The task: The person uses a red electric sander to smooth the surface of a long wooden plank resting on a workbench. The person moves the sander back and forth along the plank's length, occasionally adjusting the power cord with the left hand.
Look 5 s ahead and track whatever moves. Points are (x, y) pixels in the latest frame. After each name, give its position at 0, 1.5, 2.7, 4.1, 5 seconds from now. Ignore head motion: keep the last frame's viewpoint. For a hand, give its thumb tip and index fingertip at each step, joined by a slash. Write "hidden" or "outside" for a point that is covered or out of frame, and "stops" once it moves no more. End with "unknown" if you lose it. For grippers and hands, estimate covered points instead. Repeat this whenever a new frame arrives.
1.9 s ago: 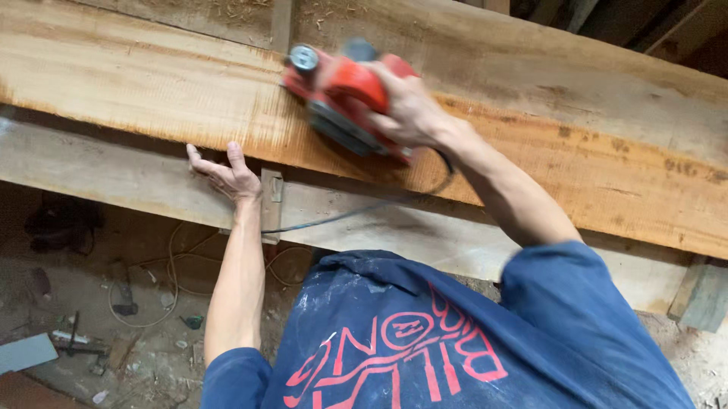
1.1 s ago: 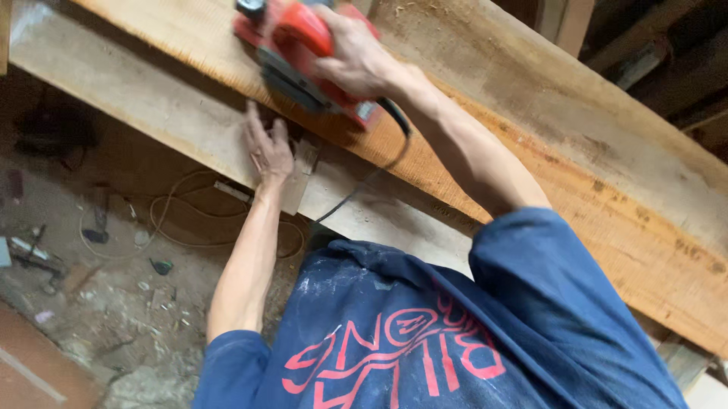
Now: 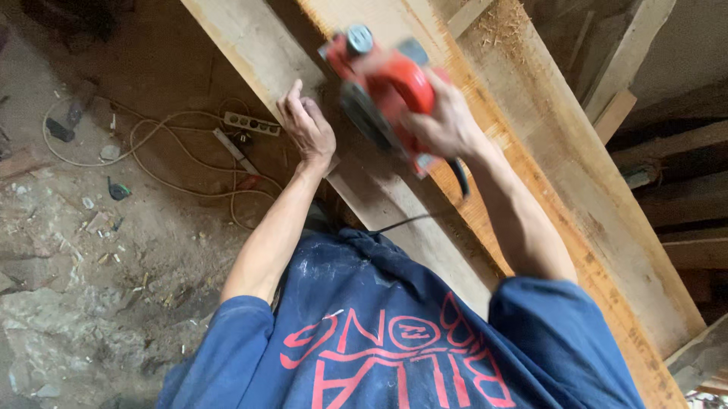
red electric sander: (384, 100) (507, 128) (531, 174) (418, 85) (422, 102)
black power cord: (435, 214) (500, 244) (516, 276) (452, 211) (453, 229)
left hand: (308, 100)/(296, 80) (385, 141)/(393, 102) (380, 137)/(392, 104) (346, 111)/(338, 76) (346, 106)/(342, 73)
right hand: (405, 116)/(399, 77) (520, 147)/(529, 115) (542, 202)/(549, 173) (429, 99)/(440, 55) (439, 119)/(444, 72)

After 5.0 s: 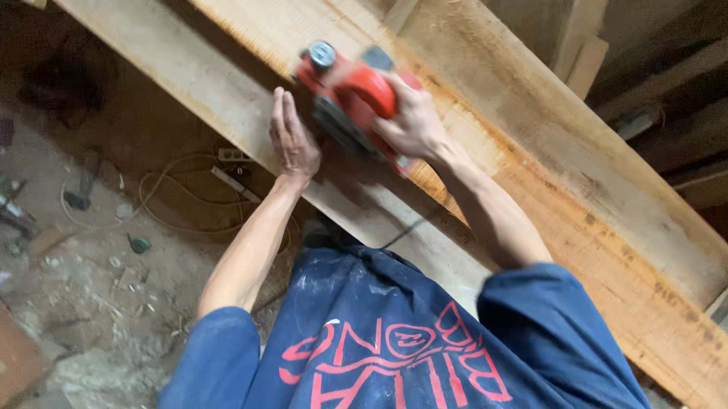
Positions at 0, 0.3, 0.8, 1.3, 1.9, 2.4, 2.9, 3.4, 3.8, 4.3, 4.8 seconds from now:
red electric sander: (357, 105) (409, 113) (526, 192) (394, 55) (465, 122) (466, 127) (431, 169) (431, 143) (351, 32) (365, 72) (423, 134)
black power cord: (419, 222) (447, 225) (518, 291) (427, 202) (464, 242) (454, 249) (452, 284) (462, 256) (402, 174) (395, 184) (453, 236)
left hand: (300, 123)/(284, 93) (329, 133)/(328, 101) (337, 135)/(330, 101) (338, 135)/(329, 99) (321, 131)/(319, 102) (334, 144)/(331, 127) (326, 160)/(323, 139) (347, 153)/(317, 106) (351, 155)/(323, 107) (340, 149)/(318, 102) (349, 161)/(325, 122)
right hand: (379, 116)/(369, 70) (429, 128)/(424, 86) (542, 219)/(546, 192) (402, 69)/(380, 29) (446, 113)/(444, 93) (452, 100)/(431, 103) (442, 126)/(414, 123) (456, 112)/(428, 126) outside (371, 25)/(370, 59) (441, 102)/(427, 124)

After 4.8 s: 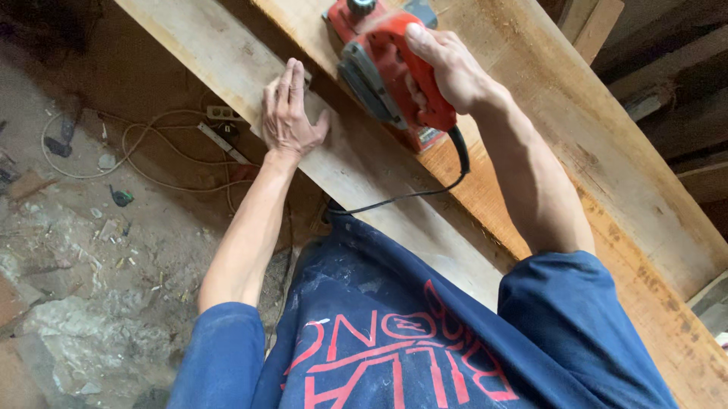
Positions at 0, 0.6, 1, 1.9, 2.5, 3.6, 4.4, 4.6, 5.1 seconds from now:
red electric sander: (392, 74) (498, 194) (461, 167) (486, 127) (586, 224) (491, 115) (576, 247) (553, 223) (573, 233)
black power cord: (419, 194) (509, 297) (497, 274) (494, 235) (562, 321) (495, 241) (578, 344) (564, 328) (566, 328)
left hand: (323, 113)/(295, 63) (405, 175)/(383, 141) (408, 186)/(393, 146) (407, 179)/(403, 147) (413, 181)/(417, 150) (399, 177)/(401, 143) (407, 182)/(407, 149) (405, 184)/(406, 148) (411, 190)/(398, 157)
right hand: (412, 30)/(400, 65) (538, 191)/(506, 191) (498, 146)/(465, 151) (520, 105)/(482, 115) (591, 243)/(597, 246) (481, 108)/(484, 117) (576, 262)/(585, 264) (551, 227)/(552, 222) (577, 237)/(570, 222)

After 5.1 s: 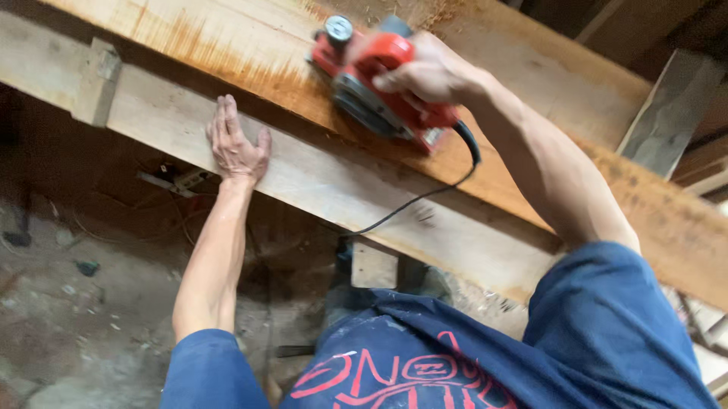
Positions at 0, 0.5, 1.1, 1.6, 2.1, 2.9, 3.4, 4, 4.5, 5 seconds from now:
red electric sander: (381, 85) (547, 157) (403, 77) (459, 135) (294, 73) (548, 134) (660, 192) (494, 119) (602, 206) (521, 191)
black power cord: (427, 194) (519, 251) (464, 182) (491, 234) (404, 170) (552, 216) (579, 273) (521, 231) (553, 273) (523, 286)
left hand: (262, 127)/(224, 94) (375, 138)/(332, 136) (373, 139)/(330, 136) (356, 143)/(336, 134) (354, 145)/(336, 133) (404, 155)/(366, 153) (454, 169)/(415, 169) (456, 171)/(418, 171) (446, 178)/(419, 171) (452, 189)/(416, 176)
right hand: (380, 85)/(375, 76) (556, 170)/(559, 164) (395, 47)/(404, 74) (488, 109)/(461, 128) (272, 24)/(267, 54) (556, 109)/(519, 122) (695, 199)/(656, 199) (505, 78)/(501, 100) (664, 187)/(602, 197) (568, 165)/(509, 170)

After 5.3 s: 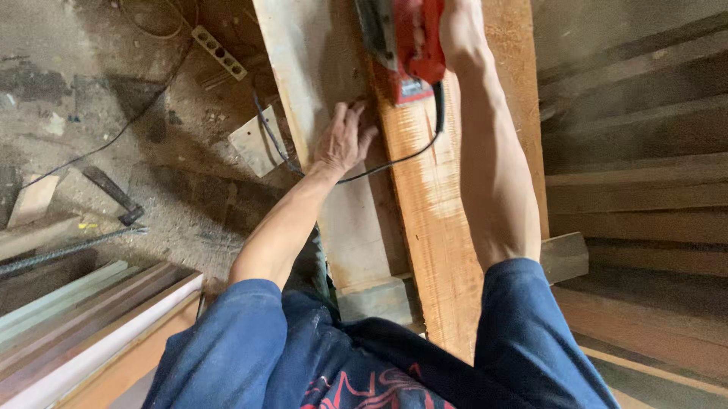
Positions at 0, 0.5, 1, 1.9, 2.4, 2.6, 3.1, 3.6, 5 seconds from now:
red electric sander: (406, 34) (414, 175) (408, 103) (487, 235) (472, 46) (468, 55) (477, 158) (473, 266) (508, 296)
black power cord: (364, 174) (359, 232) (360, 200) (378, 249) (390, 183) (389, 183) (344, 216) (393, 347) (426, 388)
left hand: (373, 128)/(360, 101) (354, 119)/(355, 95) (360, 127)/(352, 91) (391, 139)/(380, 96) (389, 137)/(379, 94) (390, 138)/(381, 94) (320, 225)/(296, 208) (416, 344)/(392, 347) (419, 375)/(404, 372)
right hand: outside/(420, 14) (459, 182)/(417, 159) (438, 81)/(415, 82) (518, 240)/(498, 240) (515, 6)/(491, 25) (511, 8)/(490, 26) (517, 134)/(483, 133) (513, 255)/(478, 245) (504, 306)/(506, 283)

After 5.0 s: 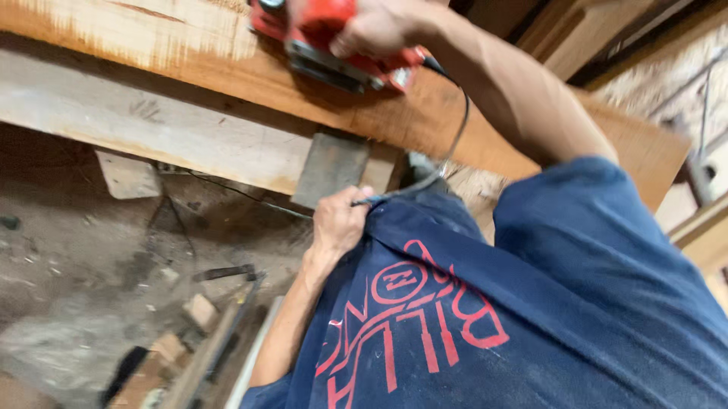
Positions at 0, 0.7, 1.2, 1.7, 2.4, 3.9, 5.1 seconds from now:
red electric sander: (332, 40) (462, 72) outside (352, 18) (356, 48) (186, 61) hidden
black power cord: (392, 194) (518, 175) (386, 115) (435, 134) (464, 146) (344, 121) hidden
left hand: (368, 193)/(361, 203) (322, 101)/(284, 114) (293, 92)/(261, 110) (285, 89)/(254, 106) (283, 99)/(259, 105) (292, 144)/(285, 138) (336, 112)/(290, 101)
right hand: (339, 54)/(316, 32) (468, 74)/(472, 62) outside (369, 12)/outside (366, 42)/(352, 16) (138, 36)/(136, 6) unknown

